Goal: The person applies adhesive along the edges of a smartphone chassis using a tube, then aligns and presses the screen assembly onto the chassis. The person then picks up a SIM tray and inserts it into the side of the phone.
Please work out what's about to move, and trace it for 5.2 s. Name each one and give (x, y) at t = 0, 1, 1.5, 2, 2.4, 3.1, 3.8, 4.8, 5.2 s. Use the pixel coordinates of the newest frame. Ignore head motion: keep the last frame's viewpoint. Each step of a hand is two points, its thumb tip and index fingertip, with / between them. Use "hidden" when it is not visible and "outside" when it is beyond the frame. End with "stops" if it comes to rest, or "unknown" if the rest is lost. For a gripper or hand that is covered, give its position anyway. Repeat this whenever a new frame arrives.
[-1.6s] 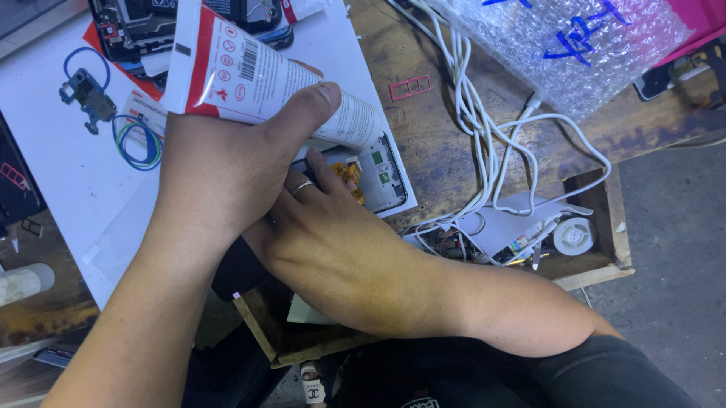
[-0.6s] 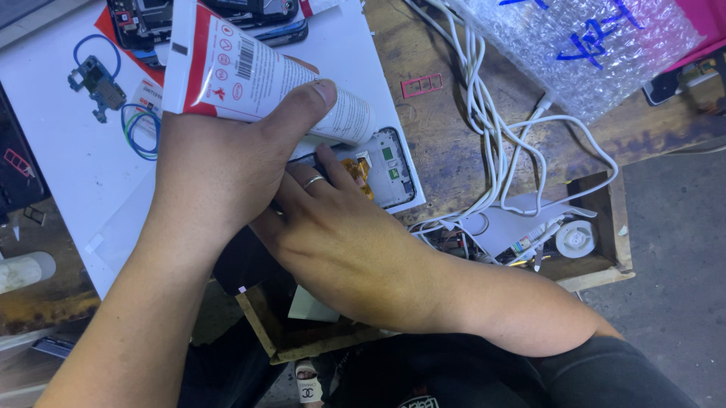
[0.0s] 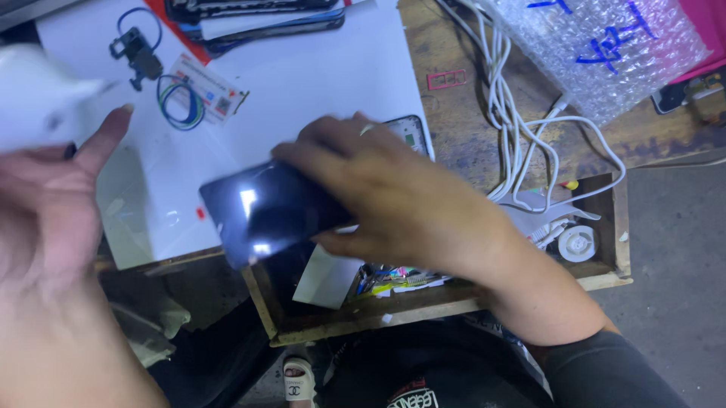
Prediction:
white and red adhesive tube: (34, 100) (280, 310) (334, 295) (324, 301) stops
black screen assembly: (284, 207) (325, 157) (328, 156) (305, 175) (302, 172) (321, 129) (324, 146) (339, 125) (346, 117)
small white tube cap: hidden hidden hidden hidden hidden (304, 368) (313, 367) (319, 362) (318, 361)
left hand: outside/(30, 85) (290, 337)/(267, 316) (347, 338)/(345, 317) (440, 271)/(446, 242) (461, 221)/(459, 208) (311, 367)/(296, 370) (321, 367)/(307, 375) (326, 363)/(317, 372) (326, 362)/(313, 368)
right hand: (328, 240)/(282, 150) (364, 188)/(349, 128) (357, 188)/(363, 128) (347, 208)/(306, 133) (347, 207)/(292, 135) (342, 164)/(349, 96) (335, 181)/(341, 134) (357, 156)/(355, 112) (362, 147)/(362, 99)

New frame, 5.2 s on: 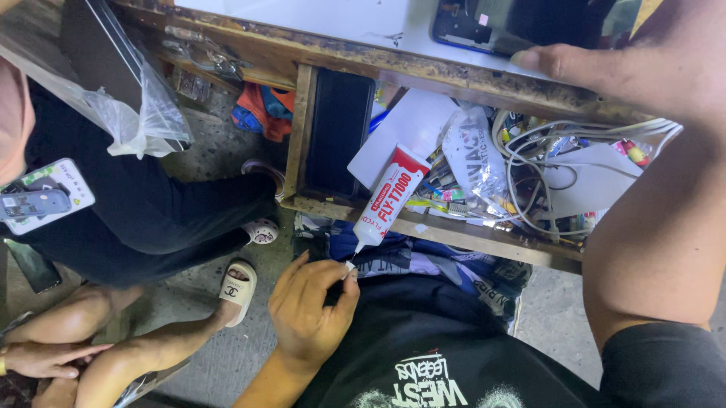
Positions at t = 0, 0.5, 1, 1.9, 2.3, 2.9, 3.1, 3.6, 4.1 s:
white and red adhesive tube: (389, 197) (391, 194) (416, 166) (434, 168) (438, 201) (438, 210) (440, 219) stops
black screen assembly: (542, 23) (537, 22) (544, 2) (531, 12) (533, 17) (525, 20) (526, 22) (522, 22) (537, 31)
small white tube cap: (349, 266) (355, 248) (414, 186) (435, 176) (447, 255) (444, 273) stops
left hand: (352, 273)/(343, 270) (359, 254)/(348, 250) (419, 189)/(416, 170) (447, 183)/(444, 162) (454, 265)/(441, 244) (434, 286)/(463, 258) (446, 196)/(480, 145) (482, 83)/outside (484, 73)/(524, 7)
right hand: (539, 58)/(566, 15) (537, 62)/(577, 11) (529, 71)/outside (521, 78)/outside (523, 82)/outside (519, 86)/outside (520, 84)/outside (519, 85)/outside (702, 70)/outside

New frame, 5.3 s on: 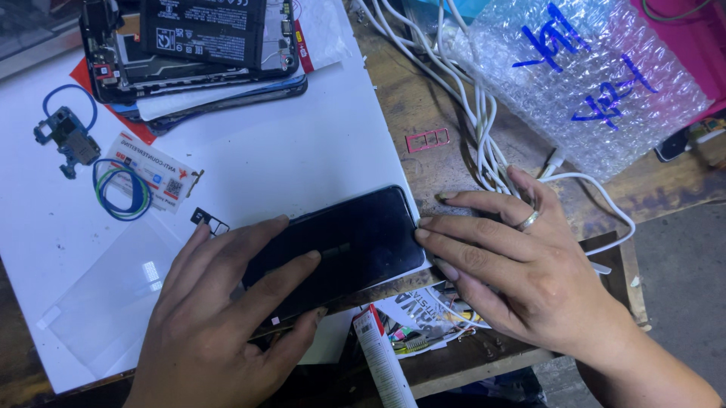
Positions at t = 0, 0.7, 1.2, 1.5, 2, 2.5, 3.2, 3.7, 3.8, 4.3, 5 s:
blue smartphone chassis: (331, 252) (328, 251) (328, 252) (329, 253) (333, 250) (326, 250) (350, 246) (327, 257) (326, 256) (322, 252) (316, 262)
black screen assembly: (331, 252) (328, 251) (328, 252) (329, 253) (332, 250) (324, 251) (344, 250) (315, 264) (314, 263) (310, 260) (304, 271)
left hand: (312, 316)/(310, 258) (310, 316)/(311, 257) (312, 315)/(310, 257) (311, 316)/(310, 259) (310, 313)/(310, 257) (308, 313)/(302, 260) (206, 346)/(202, 317) (214, 346)/(207, 322) (218, 347)/(207, 321) (217, 345)/(209, 311) (281, 332)/(231, 283)
right hand: (452, 270)/(423, 239) (449, 271)/(421, 239) (453, 271)/(422, 240) (452, 270)/(420, 238) (448, 268)/(418, 237) (443, 269)/(414, 238) (444, 261)/(418, 247) (452, 254)/(434, 241) (449, 252)/(432, 241) (449, 252)/(427, 240) (416, 272)/(403, 252)

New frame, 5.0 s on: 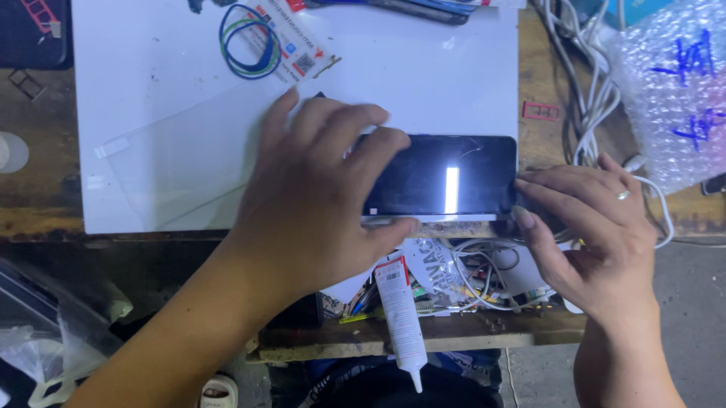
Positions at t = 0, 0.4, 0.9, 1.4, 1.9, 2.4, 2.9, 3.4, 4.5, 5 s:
blue smartphone chassis: (437, 176) (441, 171) (456, 178) (460, 219) (437, 357) (446, 403) (454, 392) (477, 360) (503, 325) (533, 319)
black screen assembly: (437, 176) (441, 171) (456, 178) (460, 219) (437, 357) (446, 403) (454, 392) (477, 360) (503, 325) (533, 319)
left hand: (404, 222)/(393, 153) (413, 224)/(426, 160) (415, 224)/(427, 173) (416, 277)/(445, 216) (398, 343)/(404, 323) (444, 402)/(446, 388) outside/(475, 391) (455, 395)/(446, 360) (470, 373)/(463, 354) outside/(476, 354)
right hand: (527, 211)/(526, 188) (519, 211)/(522, 182) (485, 185)/(488, 120) (486, 248)/(463, 223) (459, 390)/(459, 355) outside/(469, 405) outside/(456, 385) (482, 359)/(466, 330) (508, 314)/(500, 292) (547, 295)/(533, 278)

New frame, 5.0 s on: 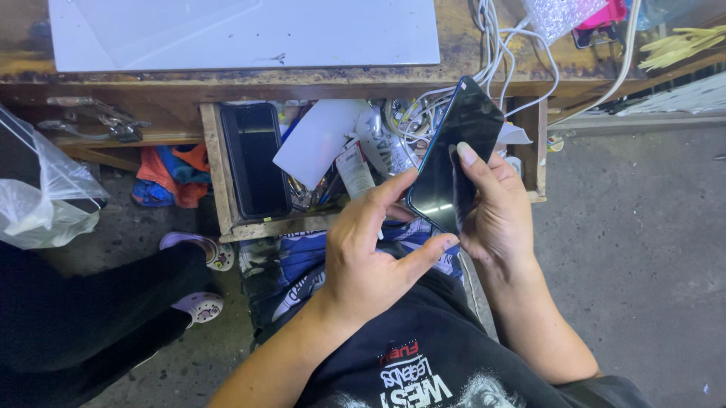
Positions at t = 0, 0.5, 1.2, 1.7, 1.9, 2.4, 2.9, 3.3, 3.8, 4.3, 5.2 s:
blue smartphone chassis: (456, 156) (460, 154) (464, 162) (451, 192) (453, 203) (459, 206) (479, 214) (481, 223) (481, 230) (474, 233) (460, 237)
black screen assembly: (456, 156) (460, 154) (464, 162) (451, 192) (453, 203) (459, 206) (479, 214) (481, 223) (481, 230) (474, 233) (460, 237)
black SIM tray: outside outside outside outside outside outside outside outside outside (353, 30) (427, 176)
left hand: (449, 240)/(410, 171) (441, 229)/(415, 177) (347, 191)/(357, 160) (224, 190)/(219, 179) (222, 195)/(229, 190) (250, 28)/(242, 11) outside outside outside (335, 33)/(336, 32) (413, 178)/(409, 178)
right hand: (467, 150)/(454, 142) (470, 152)/(459, 143) (474, 157)/(462, 147) (456, 195)/(446, 169) (457, 206)/(446, 178) (465, 210)/(457, 185) (486, 218)/(479, 193) (489, 221)/(476, 197) (489, 230)/(478, 202) (480, 231)/(467, 207) (465, 237)/(449, 207)

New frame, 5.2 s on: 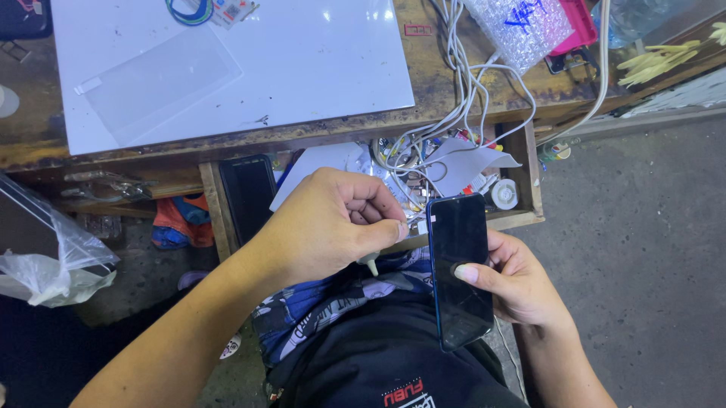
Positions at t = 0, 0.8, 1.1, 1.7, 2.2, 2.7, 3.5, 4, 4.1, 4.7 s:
blue smartphone chassis: (461, 271) (450, 275) (451, 277) (455, 282) (453, 281) (452, 281) (426, 273) (414, 260) (413, 259) (411, 248)
black screen assembly: (461, 271) (450, 275) (451, 277) (455, 282) (453, 281) (452, 281) (426, 273) (414, 260) (413, 259) (411, 248)
left hand: (400, 232)/(397, 231) (406, 241)/(401, 226) (410, 235)/(410, 206) (418, 238)/(424, 213) (414, 255)/(420, 250) (412, 258)/(416, 255) (400, 264)/(402, 248) (402, 257)/(397, 244) (403, 257)/(398, 242) (374, 241)/(376, 243)
right hand: (464, 272)/(447, 242) (451, 279)/(432, 255) (455, 276)/(433, 251) (466, 274)/(437, 254) (465, 280)/(446, 261) (462, 287)/(446, 262) (433, 284)/(414, 255) (426, 262)/(399, 246) (426, 261)/(398, 246) (437, 265)/(420, 254)

